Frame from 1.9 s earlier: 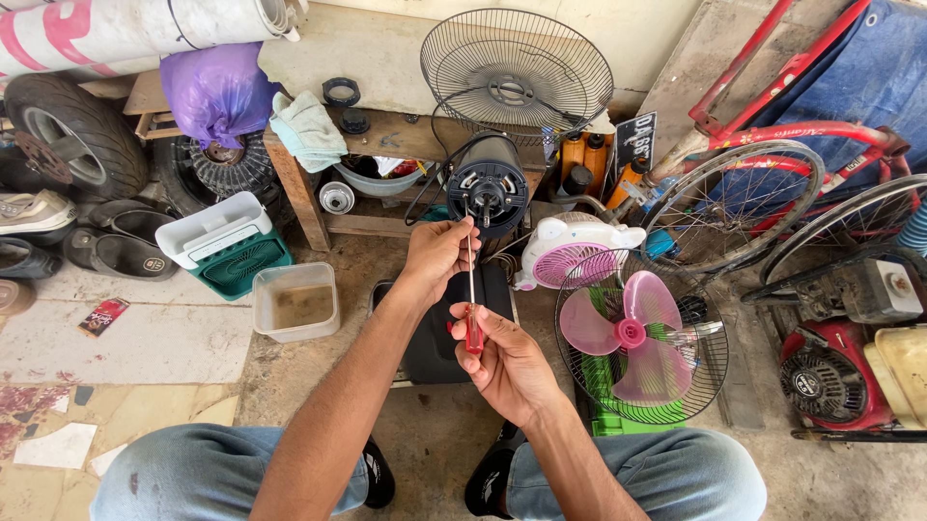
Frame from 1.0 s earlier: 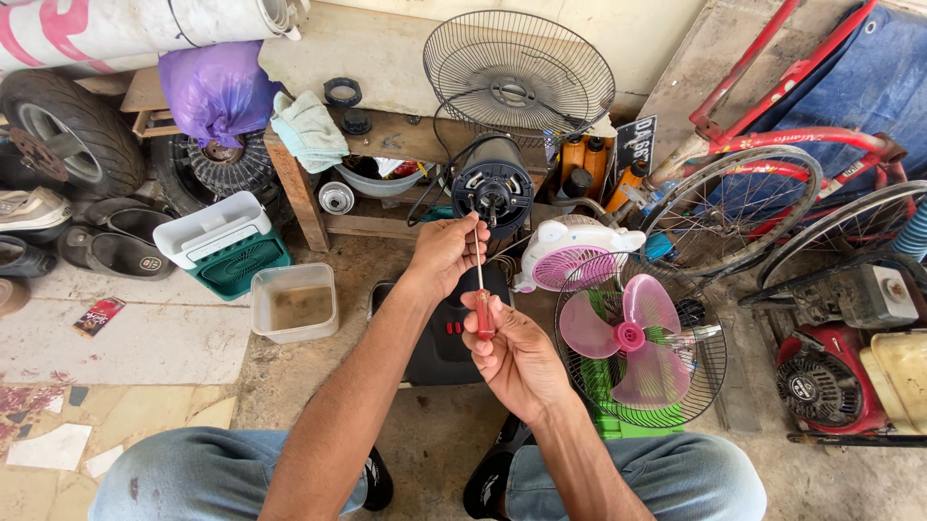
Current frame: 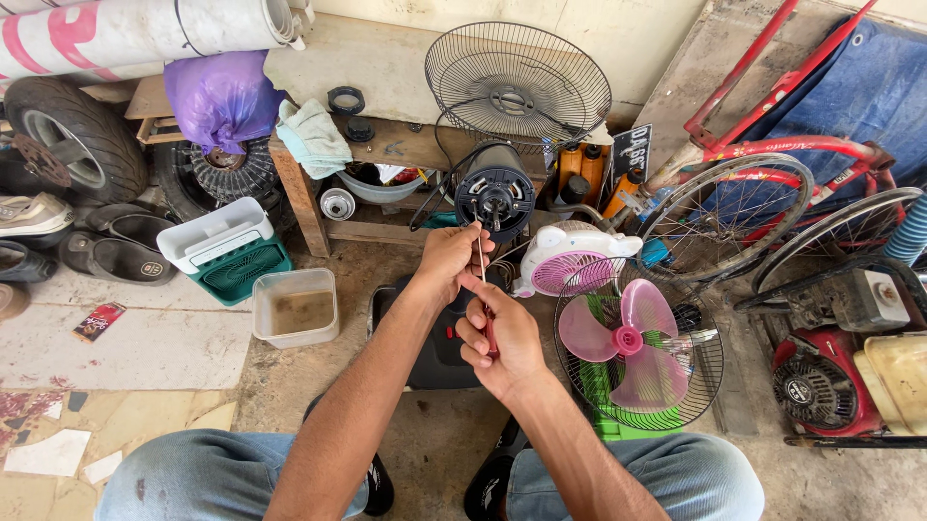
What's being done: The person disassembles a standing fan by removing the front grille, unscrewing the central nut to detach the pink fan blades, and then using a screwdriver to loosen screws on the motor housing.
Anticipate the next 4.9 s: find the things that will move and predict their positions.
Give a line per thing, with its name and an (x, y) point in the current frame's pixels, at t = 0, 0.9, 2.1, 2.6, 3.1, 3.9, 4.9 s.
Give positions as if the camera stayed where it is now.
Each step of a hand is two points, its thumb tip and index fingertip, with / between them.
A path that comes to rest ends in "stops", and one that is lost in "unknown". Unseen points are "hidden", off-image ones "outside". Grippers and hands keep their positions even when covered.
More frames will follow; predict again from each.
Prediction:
red-handled screwdriver: (484, 289) (463, 265) (453, 278) (461, 284) (459, 290) (458, 291) (444, 292)
left hand: (477, 221)/(485, 237) (455, 307)/(447, 279) (451, 284)/(456, 305) (472, 245)/(468, 265) (471, 231)/(464, 246) (467, 222)/(473, 245) (477, 217)/(456, 213)
right hand: (487, 287)/(466, 286) (502, 217)/(544, 163) (479, 221)/(514, 154) (477, 222)/(513, 156) (477, 223)/(512, 157) (496, 216)/(483, 230) (492, 215)/(486, 228)

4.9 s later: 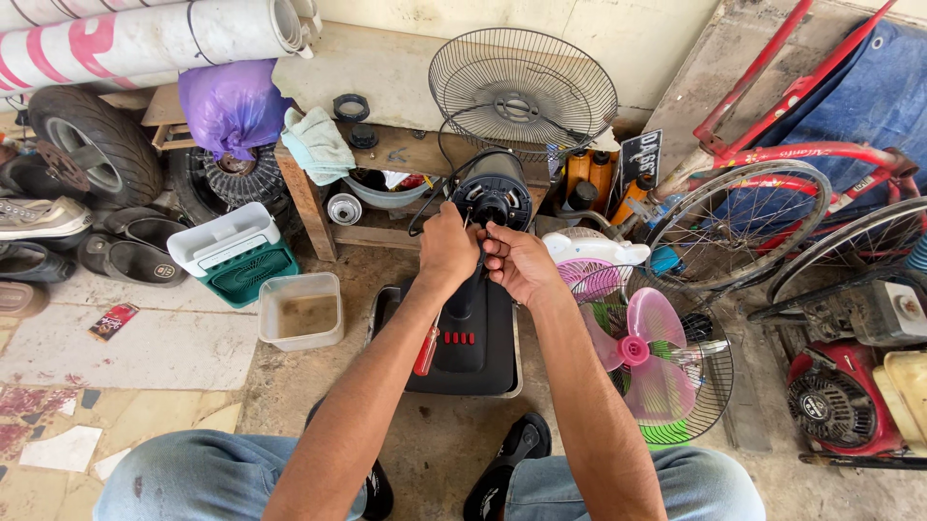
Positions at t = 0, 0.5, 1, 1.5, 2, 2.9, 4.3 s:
red-handled screwdriver: (442, 300) (457, 299) (479, 303) (487, 306) (483, 298) (554, 177) (524, 150)
left hand: (477, 224)/(455, 220) (467, 211)/(476, 231) (473, 216)/(483, 232) (472, 214)/(485, 229) (453, 210)/(451, 203) (464, 220)/(466, 199) (461, 214)/(465, 200)
right hand: (491, 223)/(485, 236) (488, 218)/(484, 234) (496, 317)/(462, 323) (470, 332)/(496, 309) (483, 335)/(479, 312) (530, 195)/(542, 189) (511, 184)/(526, 194)

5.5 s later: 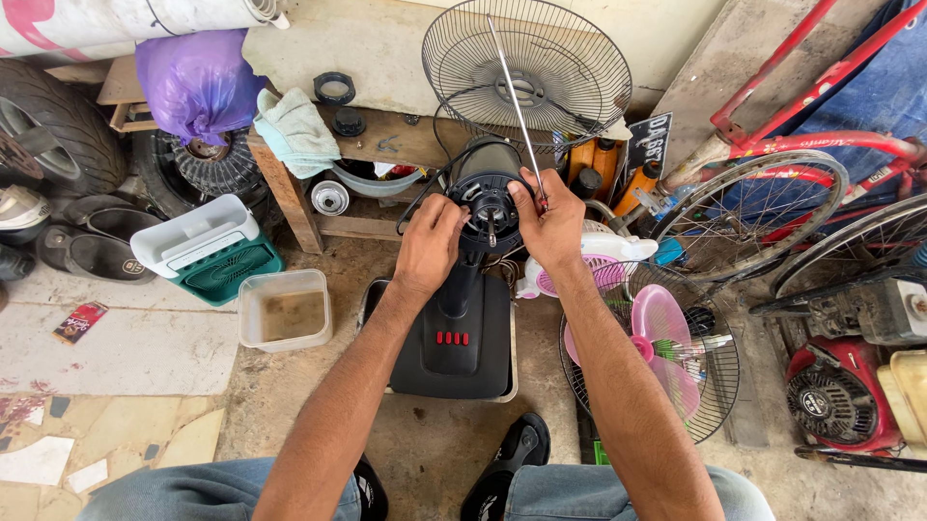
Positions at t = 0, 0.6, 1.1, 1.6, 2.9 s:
red-handled screwdriver: (527, 142) (514, 161) (503, 173) (502, 181) (514, 202)
black fan motor housing: (490, 203) (487, 209) (487, 227) stops
left hand: (464, 217)/(459, 215) (463, 220)/(455, 217) (464, 235)/(457, 240) (469, 238)/(468, 259) (465, 239)/(468, 252)
right hand: (513, 185)/(526, 191) (515, 191)/(524, 191) (517, 220)/(524, 217) (518, 227)/(528, 226) (531, 248)/(541, 221)

